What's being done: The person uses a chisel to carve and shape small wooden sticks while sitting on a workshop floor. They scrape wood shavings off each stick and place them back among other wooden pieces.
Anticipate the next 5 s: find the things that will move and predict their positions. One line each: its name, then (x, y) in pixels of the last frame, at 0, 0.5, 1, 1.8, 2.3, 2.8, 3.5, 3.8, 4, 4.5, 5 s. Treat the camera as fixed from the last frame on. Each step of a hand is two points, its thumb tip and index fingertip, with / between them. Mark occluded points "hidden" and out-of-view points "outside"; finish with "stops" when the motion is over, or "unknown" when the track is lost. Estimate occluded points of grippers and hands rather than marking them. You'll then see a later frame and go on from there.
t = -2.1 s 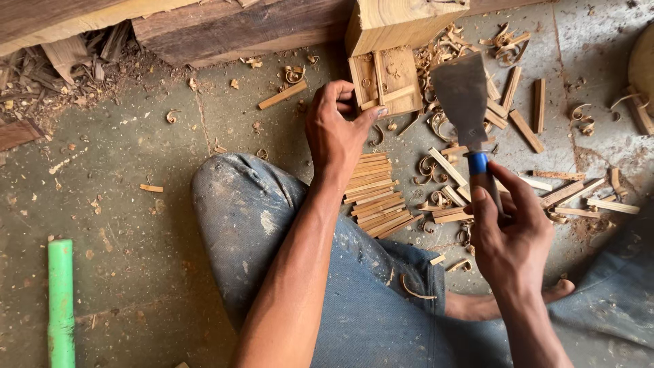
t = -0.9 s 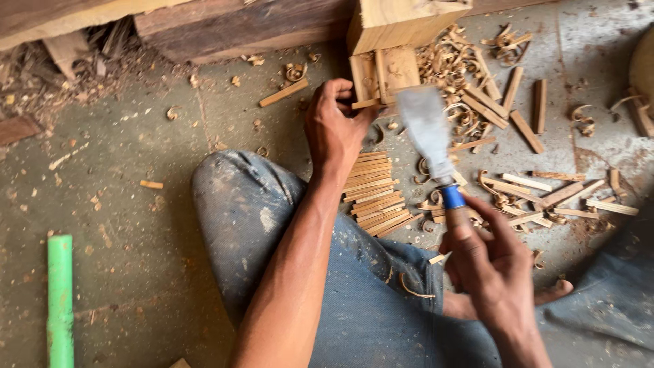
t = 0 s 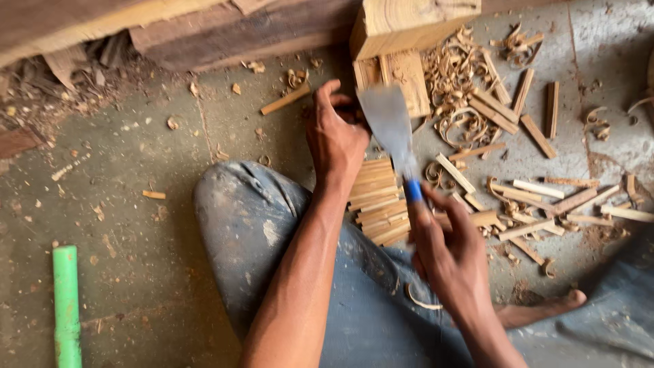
wide chisel with blue collar: (411, 186) (412, 190) (413, 181) (416, 186) (416, 179) (414, 161) (449, 194) (444, 197) (442, 199) (415, 198) (414, 167)
thin wooden stick: (385, 74) (383, 79) (380, 79) (381, 77) (380, 76) (380, 77) (380, 77) (383, 78) (384, 81) (388, 79) (388, 59)
left hand: (361, 126)/(335, 87) (371, 125)/(335, 89) (371, 124)/(340, 98) (365, 119)/(345, 95) (370, 117)/(344, 95) (375, 118)/(346, 93) (379, 117)/(380, 101) (383, 119)/(380, 99) (381, 115)/(366, 90) (368, 120)/(345, 84) (370, 117)/(342, 81)
right hand: (419, 206)/(420, 183) (421, 209)/(424, 185) (420, 200)/(425, 176) (424, 211)/(430, 194) (424, 207)/(433, 187) (422, 183)/(426, 163) (456, 227)/(462, 198) (450, 231)/(459, 200) (449, 233)/(455, 205) (422, 227)/(427, 204) (421, 195)/(427, 176)

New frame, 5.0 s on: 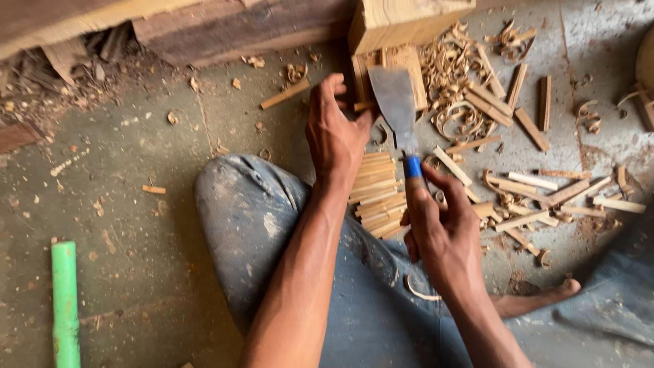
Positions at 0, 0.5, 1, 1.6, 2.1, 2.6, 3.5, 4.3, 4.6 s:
wide chisel with blue collar: (411, 164) (412, 159) (412, 163) (410, 194) (419, 186) (423, 172) (413, 149) (420, 181) (404, 147)
thin wooden stick: (383, 59) (382, 62) (381, 63) (380, 77) (382, 75) (379, 79) hidden (381, 73) (380, 70)
left hand: (366, 116)/(338, 81) (373, 113)/(336, 75) (374, 115)/(335, 75) (371, 115)/(338, 77) (373, 117)/(338, 76) stops
right hand: (418, 190)/(423, 173) (421, 182)/(426, 163) (419, 191)/(426, 170) (413, 221)/(420, 197) (422, 214)/(428, 191) (426, 198)/(432, 177) (418, 168)/(427, 151) (423, 216)/(432, 190) (408, 176)/(419, 155)

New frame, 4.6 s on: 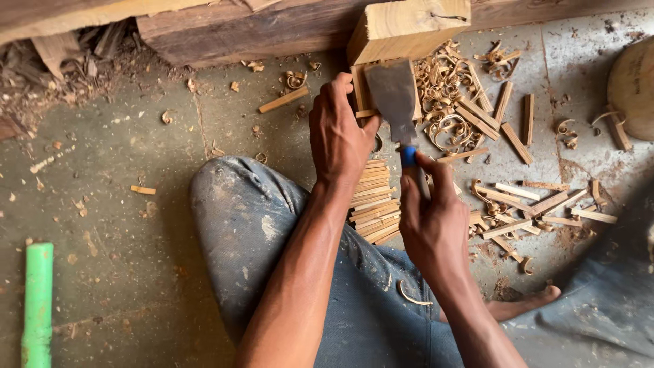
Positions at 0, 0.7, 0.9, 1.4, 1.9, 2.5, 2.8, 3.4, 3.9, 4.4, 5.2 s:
wide chisel with blue collar: (408, 153) (411, 166) (407, 151) (412, 153) (466, 188) (463, 203) (464, 203) (452, 205) (425, 212) (424, 211) (424, 206)
flat wooden strip: (367, 113) (368, 114) (366, 114) (369, 114) (388, 113) (393, 111) (395, 112) (376, 115) hidden hidden hidden
left hand: (378, 119)/(345, 75) (377, 122)/(347, 77) (378, 119)/(344, 75) (378, 119)/(346, 77) (379, 118)/(375, 111) (380, 116)/(371, 117) (386, 120)/(373, 118) (382, 120)/(371, 109) (352, 125)/(351, 92) (360, 125)/(347, 88) (365, 133)/(345, 90)
right hand: (411, 182)/(422, 162) (417, 194)/(423, 174) (412, 178)/(422, 158) (417, 174)/(420, 158) (485, 219)/(470, 190) (473, 236)/(466, 205) (474, 234)/(468, 204) (458, 237)/(461, 205) (436, 246)/(437, 211) (434, 242)/(433, 212) (428, 227)/(429, 203)

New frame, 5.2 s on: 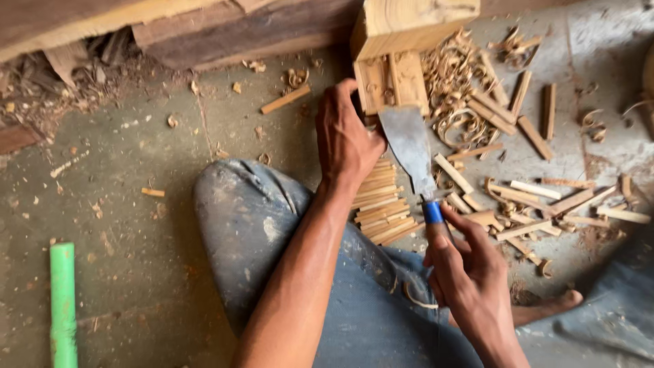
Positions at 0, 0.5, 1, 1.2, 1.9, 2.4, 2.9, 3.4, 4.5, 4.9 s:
wide chisel with blue collar: (431, 208) (428, 196) (424, 183) (416, 156) (415, 176) (445, 205) (438, 204) (418, 194) (497, 215) (516, 229)
thin wooden stick: (394, 80) (391, 75) (387, 70) (387, 69) (384, 67) (384, 81) (387, 79) (397, 73) (375, 76) (350, 113)
flat wooden strip: hidden hidden hidden (371, 113) (363, 116) hidden hidden hidden (400, 113) (400, 113)
left hand: (372, 130)/(350, 86) (370, 134)/(348, 91) (373, 137)/(345, 88) (377, 127)/(342, 83) (376, 134)/(351, 81) (381, 118)/(381, 108) (377, 118)/(376, 102) (372, 122)/(352, 87) (354, 92)/(357, 78) (339, 92)/(351, 75)
right hand: (434, 231)/(438, 204) (433, 219)/(437, 193) (433, 211)/(434, 183) (422, 182)/(424, 158) (424, 208)/(428, 174) (454, 240)/(452, 206) (444, 236)/(447, 202) (422, 224)/(428, 191) (511, 258)/(505, 221) (527, 272)/(522, 235)

